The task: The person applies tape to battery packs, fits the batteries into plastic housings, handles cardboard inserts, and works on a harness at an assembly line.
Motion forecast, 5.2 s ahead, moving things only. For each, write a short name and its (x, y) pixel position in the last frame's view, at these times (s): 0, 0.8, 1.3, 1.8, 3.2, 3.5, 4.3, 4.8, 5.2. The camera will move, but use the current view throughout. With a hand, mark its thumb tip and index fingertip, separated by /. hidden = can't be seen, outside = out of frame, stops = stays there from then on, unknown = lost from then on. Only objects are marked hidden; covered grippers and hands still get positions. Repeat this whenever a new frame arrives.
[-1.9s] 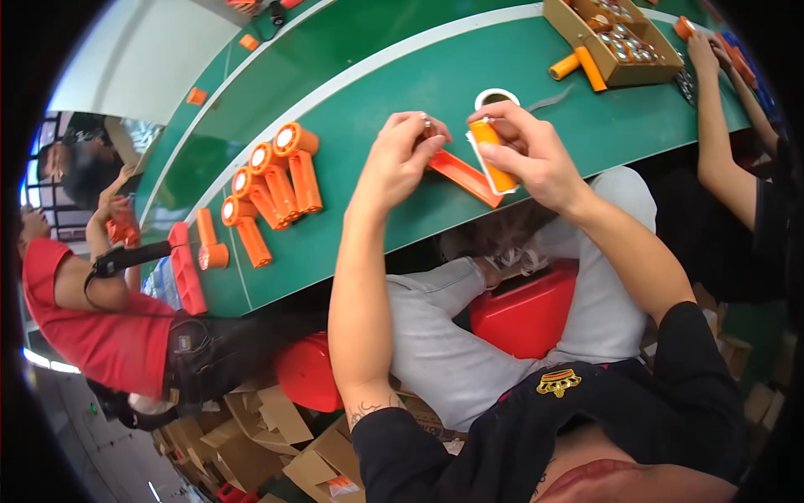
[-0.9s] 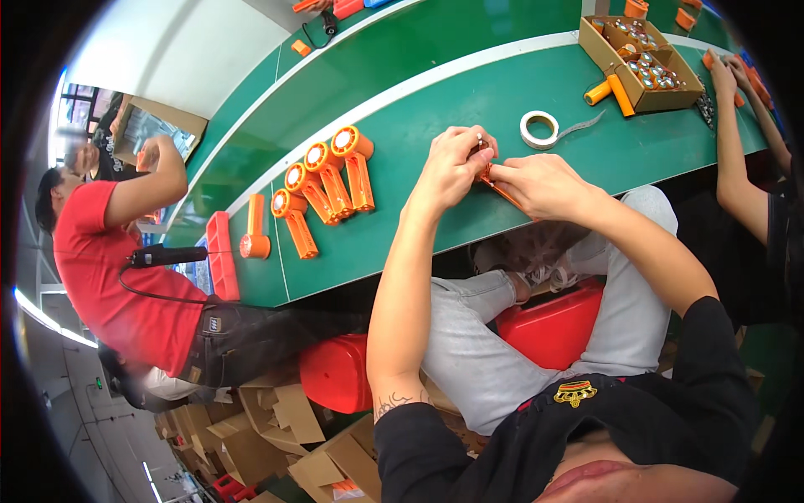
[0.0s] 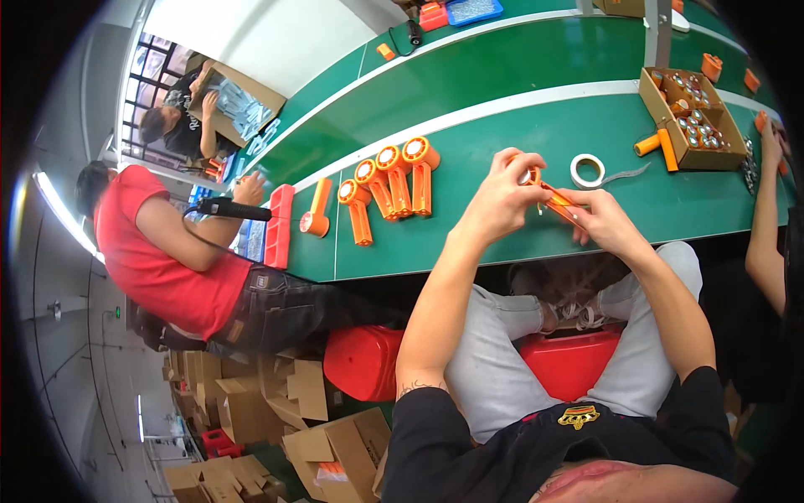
orange plastic fan housing: (545, 194) (521, 62) (546, 67) stops
yellow-orange battery pack: (559, 202) (525, 61) (551, 58) (551, 58) (551, 58) (551, 58) (551, 58) (551, 58) hidden
yellow-orange battery pack: (648, 145) (648, 145) (648, 145) (648, 145) (652, 87) (630, 113) (599, 169) (606, 138) (631, 83)
small white tape roll: (587, 171) (587, 171) (570, 152) (565, 137) (572, 98) (544, 112) (561, 178) (568, 173) (597, 182)
left hand: (529, 203)/(548, 194) (501, 82)/(502, 67) (542, 165)/(548, 156) (559, 165)/(561, 153) (592, 113)/(581, 108) (562, 136)/(551, 124) (539, 196)/(557, 190) (583, 203)/(570, 190) (596, 200)/(586, 191)
right hand: (569, 208)/(549, 194) (612, 194)/(617, 174) (589, 266)/(598, 265) (620, 146)/(639, 140) (654, 70)/(633, 57) (635, 86)/(615, 76) (582, 159)/(569, 148) (589, 123)/(594, 107) (605, 80)/(625, 69)

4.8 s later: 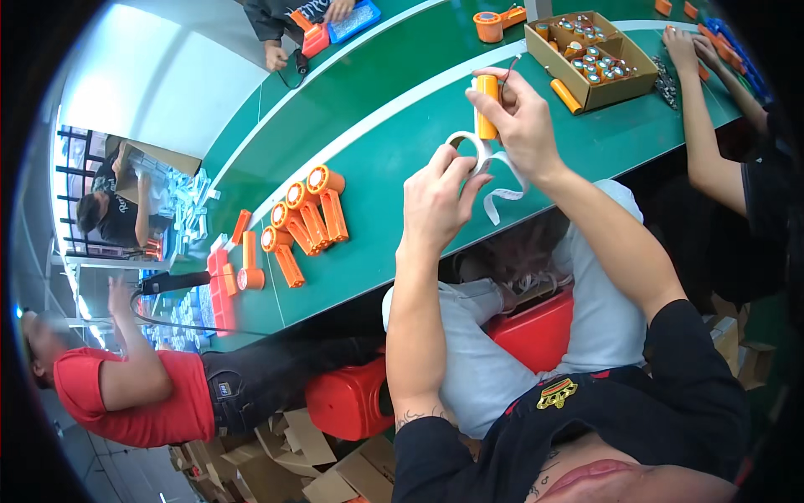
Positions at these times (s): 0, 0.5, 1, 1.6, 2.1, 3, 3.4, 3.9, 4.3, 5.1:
orange plastic fan housing: (328, 199) (328, 199) (347, 189) (449, 197) (444, 198) (428, 197) (418, 130) (434, 43) stops
orange plastic fan housing: (308, 211) (308, 211) (308, 211) (308, 211) (308, 211) (308, 211) (308, 211) (308, 211) (311, 196) (420, 29)
orange plastic fan housing: (291, 225) (291, 225) (291, 225) (291, 225) (291, 225) (291, 225) (291, 225) (291, 225) (291, 210) (397, 42)
yellow-orange battery pack: (486, 107) (508, 43) (477, 77) (466, 129) (464, 183) (448, 205) (437, 131) (447, 32) stops
small white tape roll: (465, 155) (501, 153) (510, 168) stops
left hand: (490, 179)/(472, 171) (505, 171)/(491, 165) (330, 192)/(347, 167) (425, 207)/(431, 194) (424, 180)/(424, 179) (422, 207)/(434, 190) (400, 138)/(409, 126) (376, 107)/(349, 90) (332, 211)/(306, 212) (479, 168)/(476, 133)
right hand: (472, 98)/(475, 80) (484, 49)/(503, 32) (466, 72)/(470, 58) (458, 127)/(456, 109) (456, 192)/(450, 161) (442, 212)/(448, 193) (442, 173)/(446, 166) (462, 165)/(463, 168) (457, 157)/(457, 163) (510, 127)/(516, 111)

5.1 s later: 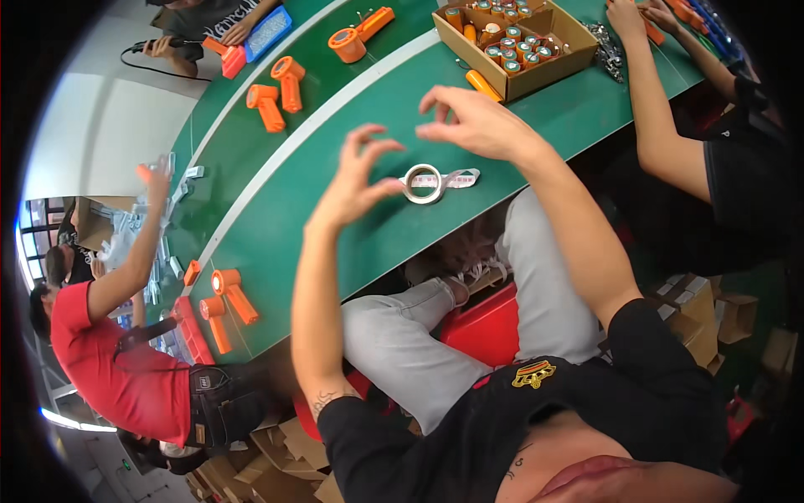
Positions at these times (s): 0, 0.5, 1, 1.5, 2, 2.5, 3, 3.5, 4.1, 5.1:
orange plastic fan housing: (234, 293) (234, 293) (234, 293) (234, 293) (234, 293) (234, 293) (234, 293) (234, 293) (390, 202) (383, 211)
yellow-orange battery pack: (482, 87) (482, 87) (477, 78) (463, 99) (409, 173) (390, 138) (427, 83) (398, 100) (399, 114) (359, 240)
small white tape roll: (422, 184) (397, 149) (377, 151) (378, 182) (395, 196) (384, 182) (482, 291) hidden hidden hidden
left hand: (398, 182)/(390, 146) (387, 166)/(384, 154) (377, 173)/(377, 169) (390, 201)/(387, 193) (392, 214)/(394, 207) (419, 188)/(399, 192) (478, 309)/(469, 295) (258, 304)/(263, 280) (364, 212)/(365, 197) (364, 177)/(373, 177)
right hand: (420, 139)/(428, 117) (458, 229)/(473, 222) (471, 93)/(475, 83) (463, 104)/(465, 84) (409, 165)/(392, 148) (391, 140)/(406, 92) (415, 74)/(436, 57) (396, 98)/(408, 71) (405, 103)/(408, 84) (396, 211)/(386, 196)

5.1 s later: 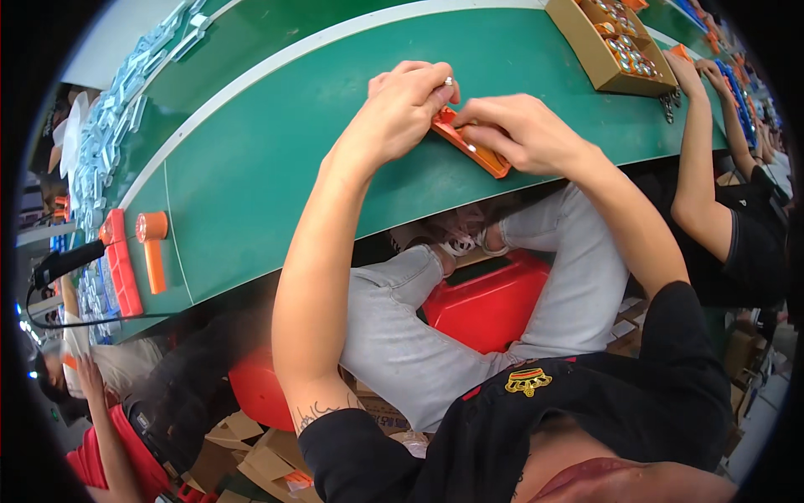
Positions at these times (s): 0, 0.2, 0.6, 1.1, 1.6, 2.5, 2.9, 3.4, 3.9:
orange plastic fan housing: (462, 137) (467, 142) (459, 131) (449, 126) outside outside outside hidden hidden
orange plastic fan housing: hidden hidden hidden outside outside (306, 119) (291, 150) stops
yellow-orange battery pack: (484, 151) (478, 154) (461, 150) (543, 126) outside outside hidden hidden hidden
left hand: (448, 90)/(448, 95) (450, 91)/(448, 97) (444, 125)/(457, 108) (411, 139)/(451, 127) outside (286, 145)/(288, 143) (258, 220)/(251, 207) (334, 436)/(330, 437) (402, 480)/(405, 482)
right hand: (467, 144)/(458, 123) (456, 132)/(447, 122) (482, 138)/(476, 118) (477, 140)/(481, 127) (530, 114)/(532, 133) (526, 117)/(523, 138) (541, 90)/(538, 107) (547, 65)/(548, 73) (533, 93)/(535, 96)

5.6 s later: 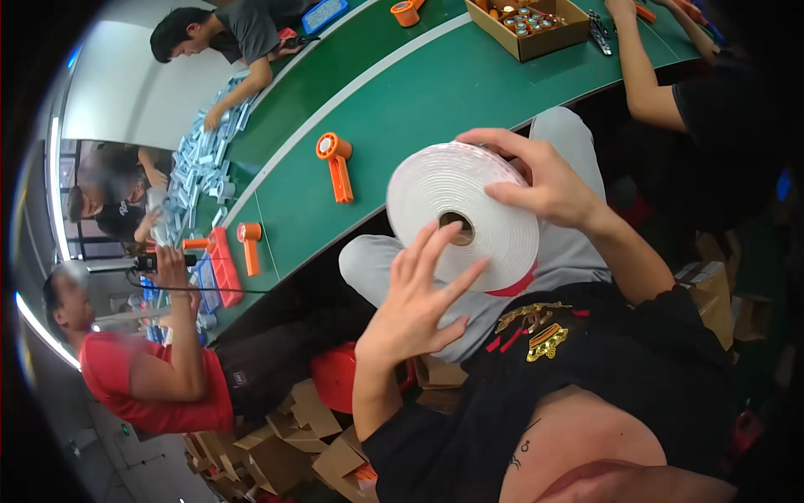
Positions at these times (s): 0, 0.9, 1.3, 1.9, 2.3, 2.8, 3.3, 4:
large white tape roll: (462, 220) (470, 324) (461, 333) (455, 335) (417, 273) (369, 162) (590, 212) (604, 261)
left hand: (455, 320)/(482, 266) (512, 309)/(495, 262) (508, 313)/(492, 270) (506, 310)/(489, 270) (488, 290)/(474, 243) (465, 252)/(471, 206) (494, 228)/(479, 169) (628, 232)/(644, 214)
right hand: (496, 193)/(465, 142) (510, 268)/(514, 262) (504, 270)/(507, 263) (503, 265)/(506, 258) (491, 240)/(493, 234) (489, 214)/(482, 204) (602, 393)/(608, 388) (610, 458)/(644, 461)

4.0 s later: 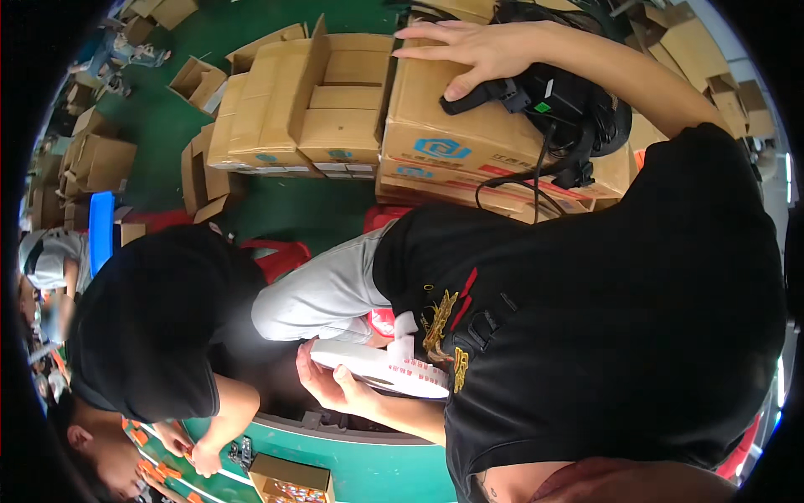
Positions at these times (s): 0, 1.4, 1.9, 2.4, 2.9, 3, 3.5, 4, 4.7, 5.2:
black backpack harness with cables: (572, 101) (572, 101) (572, 101) (568, 92) (543, 58) (534, 52) (533, 53) (551, 60) (555, 72) (570, 73)
small black device with strap: (484, 96) (484, 96) (484, 96) (484, 96) (475, 31) (455, 42) (476, 47) (501, 42) (580, 35) hidden
left hand: (338, 368)/(302, 351) (352, 453)/(351, 455) (321, 303)/(309, 285) (512, 187)/(545, 169) (506, 81)/(520, 76) (500, 100)/(511, 94) (466, 81)/(462, 21) (488, 66)/(494, 13) (556, 37)/(576, 20) (556, 22)/(551, 20)
right hand: (452, 96)/(404, 53) (427, 108)/(380, 93) (432, 21)/outside (602, 24)/(580, 17) (568, 21)/(559, 14) (555, 22)/(551, 9) (564, 48)/(554, 11) (573, 39)/(567, 10) (591, 45)/(587, 29) (588, 29)/(583, 8)

